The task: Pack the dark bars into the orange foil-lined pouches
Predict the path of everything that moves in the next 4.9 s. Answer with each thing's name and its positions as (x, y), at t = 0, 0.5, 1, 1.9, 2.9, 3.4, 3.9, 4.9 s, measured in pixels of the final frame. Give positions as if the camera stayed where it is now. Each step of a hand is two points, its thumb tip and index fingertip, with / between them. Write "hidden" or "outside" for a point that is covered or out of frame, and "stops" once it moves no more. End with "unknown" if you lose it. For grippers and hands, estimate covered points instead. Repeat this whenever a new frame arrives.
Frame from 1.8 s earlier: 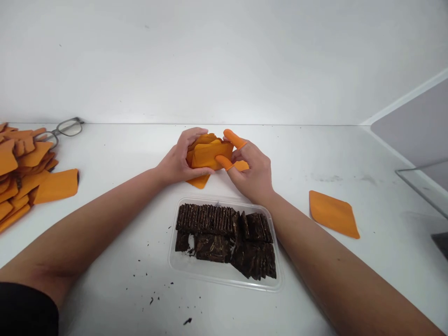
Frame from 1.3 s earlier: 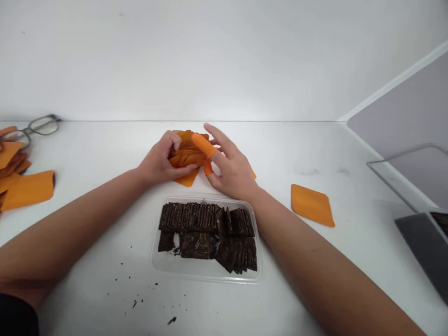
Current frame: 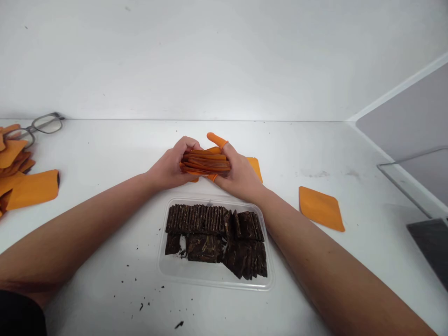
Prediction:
stack of orange pouches: (205, 161) (202, 159) (203, 159) (205, 162) (206, 169) (207, 165) (208, 161) (211, 151)
left hand: (202, 174)/(198, 154) (212, 175)/(202, 147) (205, 194)/(207, 146) (206, 177)/(186, 158) (206, 182)/(211, 161) (213, 172)/(215, 158) (213, 171)/(210, 154) (208, 165)/(202, 131)
right hand: (203, 172)/(205, 141) (206, 171)/(205, 140) (200, 176)/(212, 151) (197, 177)/(208, 146) (205, 171)/(205, 163) (206, 168)/(215, 168) (203, 170)/(205, 160) (249, 130)/(229, 144)

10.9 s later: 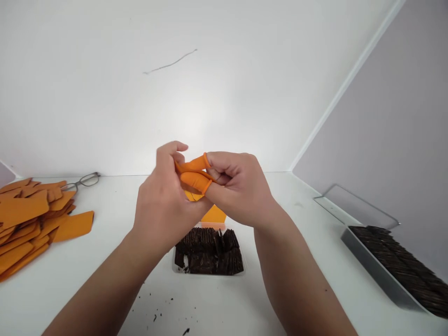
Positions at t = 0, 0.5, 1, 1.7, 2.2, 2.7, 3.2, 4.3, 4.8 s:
orange foil-lined pouch: (189, 182) (199, 180) (194, 186) (193, 171) (204, 192) (197, 187) (189, 194) (175, 215) (167, 219)
left hand: (207, 190)/(188, 155) (209, 198)/(196, 173) (192, 199)/(181, 164) (198, 181)/(183, 149) (202, 199)/(186, 176) (191, 199)/(183, 173) (174, 216)/(184, 177) (191, 215)/(170, 202) (196, 214)/(163, 216)
right hand: (201, 187)/(222, 190) (187, 187)/(217, 202) unknown

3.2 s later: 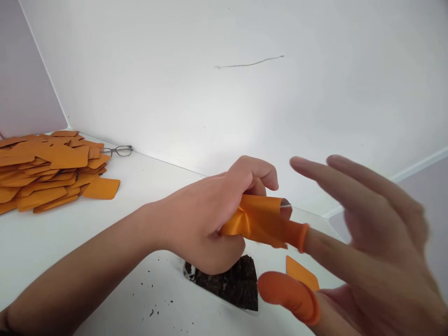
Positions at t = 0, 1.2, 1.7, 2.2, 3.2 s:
orange foil-lined pouch: (258, 219) (259, 248) (260, 256) (253, 264) (167, 276)
left hand: (225, 234)/(274, 204) (293, 263)/(278, 238) (327, 278)/(248, 245) (303, 247)/(237, 239) (168, 285)/(163, 266)
right hand: (272, 254)/(280, 243) (257, 306)/(276, 273) unknown

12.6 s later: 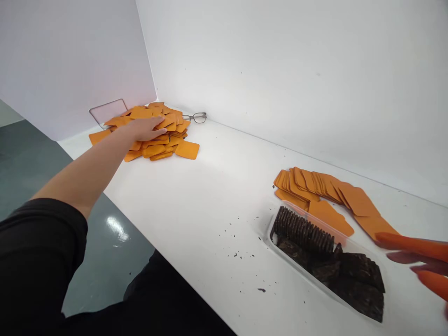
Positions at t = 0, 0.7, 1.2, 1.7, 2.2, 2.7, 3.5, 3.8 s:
stack of orange pouches: (318, 188) (318, 188) (318, 188) (318, 188) (307, 185) (308, 186) (317, 182) (315, 190)
left hand: (167, 128)/(164, 119) (176, 136)/(170, 122) (204, 134)/(193, 120) (289, 212)/(283, 161) (308, 202)/(307, 162) (310, 203)/(319, 164) (323, 194)/(321, 158) (333, 204)/(331, 164)

